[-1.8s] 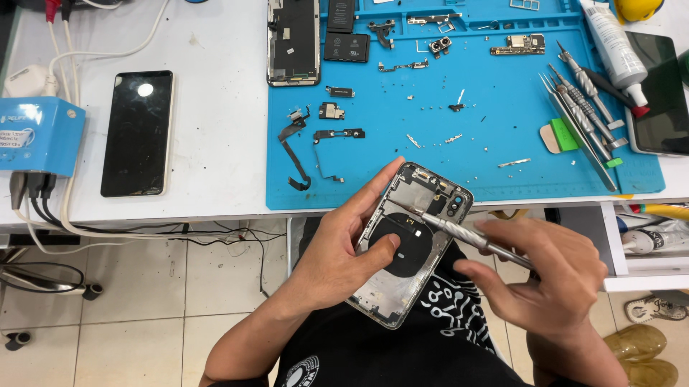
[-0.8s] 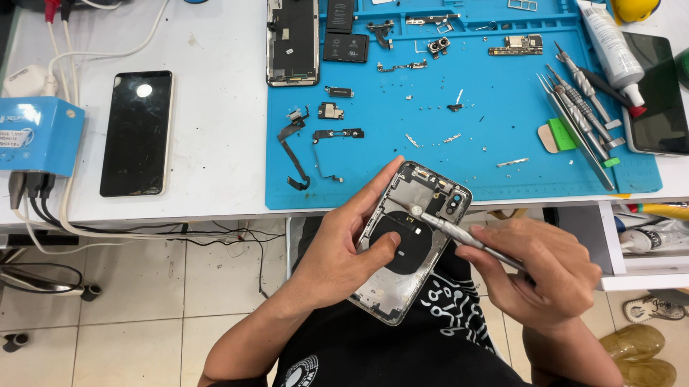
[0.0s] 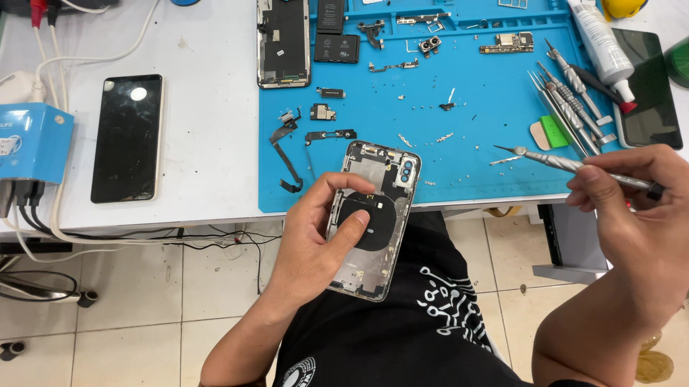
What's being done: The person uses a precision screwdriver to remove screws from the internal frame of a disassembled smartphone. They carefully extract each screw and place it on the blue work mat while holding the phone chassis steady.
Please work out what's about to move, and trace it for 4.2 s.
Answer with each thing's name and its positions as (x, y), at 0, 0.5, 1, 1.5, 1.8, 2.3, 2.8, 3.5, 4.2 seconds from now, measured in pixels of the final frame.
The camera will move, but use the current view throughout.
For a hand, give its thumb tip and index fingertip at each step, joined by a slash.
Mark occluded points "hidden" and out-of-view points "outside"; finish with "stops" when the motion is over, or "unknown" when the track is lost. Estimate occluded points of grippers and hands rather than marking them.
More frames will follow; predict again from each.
open smartphone chassis with black charging coil: (369, 220) (372, 224) (384, 221) (396, 225) (394, 225) (391, 224) stops
silver precision screwdriver: (579, 168) (549, 154) (553, 190) (510, 225) (512, 229) (504, 231) (496, 226) stops
left hand: (361, 213)/(371, 190) (367, 216)/(374, 196) (388, 213)/(399, 202) (405, 220)/(410, 219) (407, 225)/(406, 226) (404, 223)/(404, 224) (399, 216)/(399, 218) (397, 220)/(397, 218) (399, 222)/(398, 217)
right hand: (587, 161)/(592, 164) (552, 146)/(559, 152) (575, 186)/(574, 179) (524, 223)/(530, 218) (528, 227)/(532, 222) (518, 229)/(525, 226) (505, 236)/(513, 230) (510, 235)/(516, 229) (512, 229)/(514, 224)

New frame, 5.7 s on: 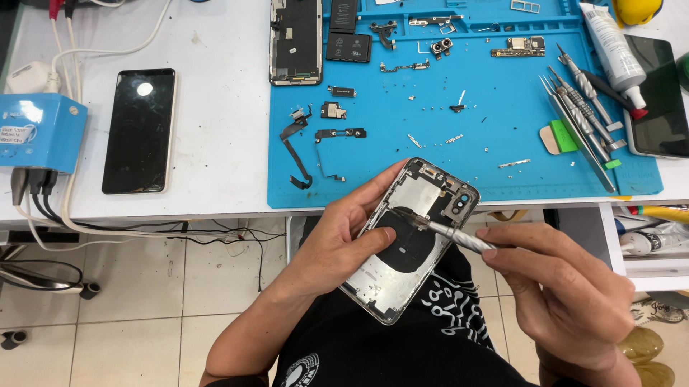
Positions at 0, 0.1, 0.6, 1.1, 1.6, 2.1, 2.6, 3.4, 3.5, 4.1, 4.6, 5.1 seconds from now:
open smartphone chassis with black charging coil: (406, 240) (406, 242) (407, 243) (409, 244) (407, 240) (395, 240) (383, 238) (383, 241) (383, 241) (385, 243) (384, 239) (357, 205)
silver precision screwdriver: (469, 242) (469, 242) (468, 242) (469, 244) (462, 246) (452, 242) (433, 242) (436, 245) (436, 245) (438, 247) (439, 242) (507, 181)
left hand: (395, 231)/(408, 161) (397, 232)/(409, 162) (396, 235)/(409, 164) (397, 235)/(409, 163) (393, 232)/(401, 158) (382, 232)/(389, 163) (373, 231)/(376, 165) (373, 234)/(378, 167) (374, 234)/(377, 166) (375, 234)/(380, 167) (373, 232)/(380, 164) (349, 210)/(325, 136)
right hand: (494, 251)/(493, 254) (493, 252)/(488, 253) (485, 254)/(485, 252) (477, 253)/(484, 248) (472, 261)/(480, 241) (442, 266)/(472, 229) (436, 256)/(452, 248) (424, 263)/(453, 234) (435, 253)/(452, 243) (428, 256)/(450, 235) (433, 255)/(450, 239) (508, 175)/(509, 176)

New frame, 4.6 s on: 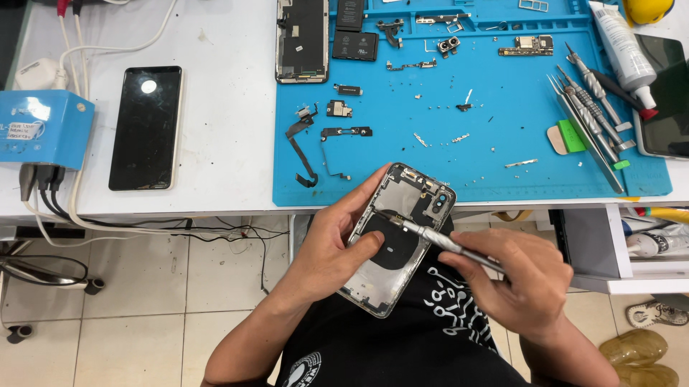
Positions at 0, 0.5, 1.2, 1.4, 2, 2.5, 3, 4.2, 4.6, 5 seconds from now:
open smartphone chassis with black charging coil: (392, 240) (365, 205) (364, 202) (365, 203) (407, 217) (408, 218) (407, 218) (439, 253) (446, 248) (452, 249)
silver precision screwdriver: (447, 243) (516, 182) (513, 182) (514, 179) (518, 232) (515, 235) (505, 235) (572, 208) (571, 226) (565, 249)
left hand: (381, 232)/(388, 163) (357, 209)/(334, 135) (349, 206)/(335, 166) (350, 203)/(334, 184) (416, 230)/(417, 208) (417, 229)/(413, 226) (414, 227)/(408, 226) (401, 260)/(427, 175) (407, 251)/(431, 180) (407, 234)/(421, 218)
right hand: (441, 256)/(459, 240) (518, 176)/(518, 177) (514, 178)/(515, 181) (514, 176)/(517, 174) (541, 231)/(534, 223) (532, 234)/(526, 228) (515, 242)/(516, 230) (531, 234)/(515, 187) (513, 235)/(501, 189) (511, 247)/(510, 201)

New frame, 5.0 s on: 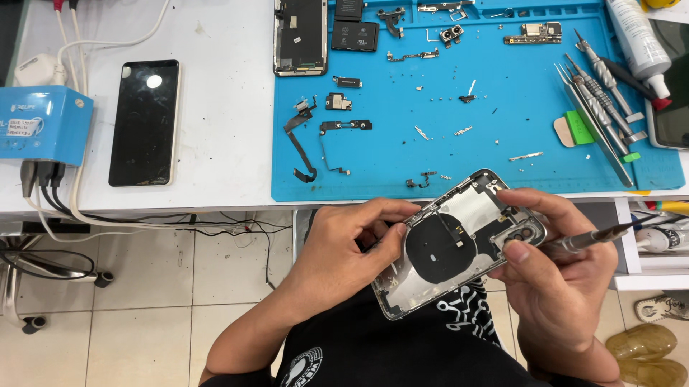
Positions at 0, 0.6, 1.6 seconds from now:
silver precision screwdriver: (567, 244) (573, 237) (587, 263)
right hand: (510, 242)/(511, 195) (509, 239)/(506, 195) (518, 247)/(533, 201)

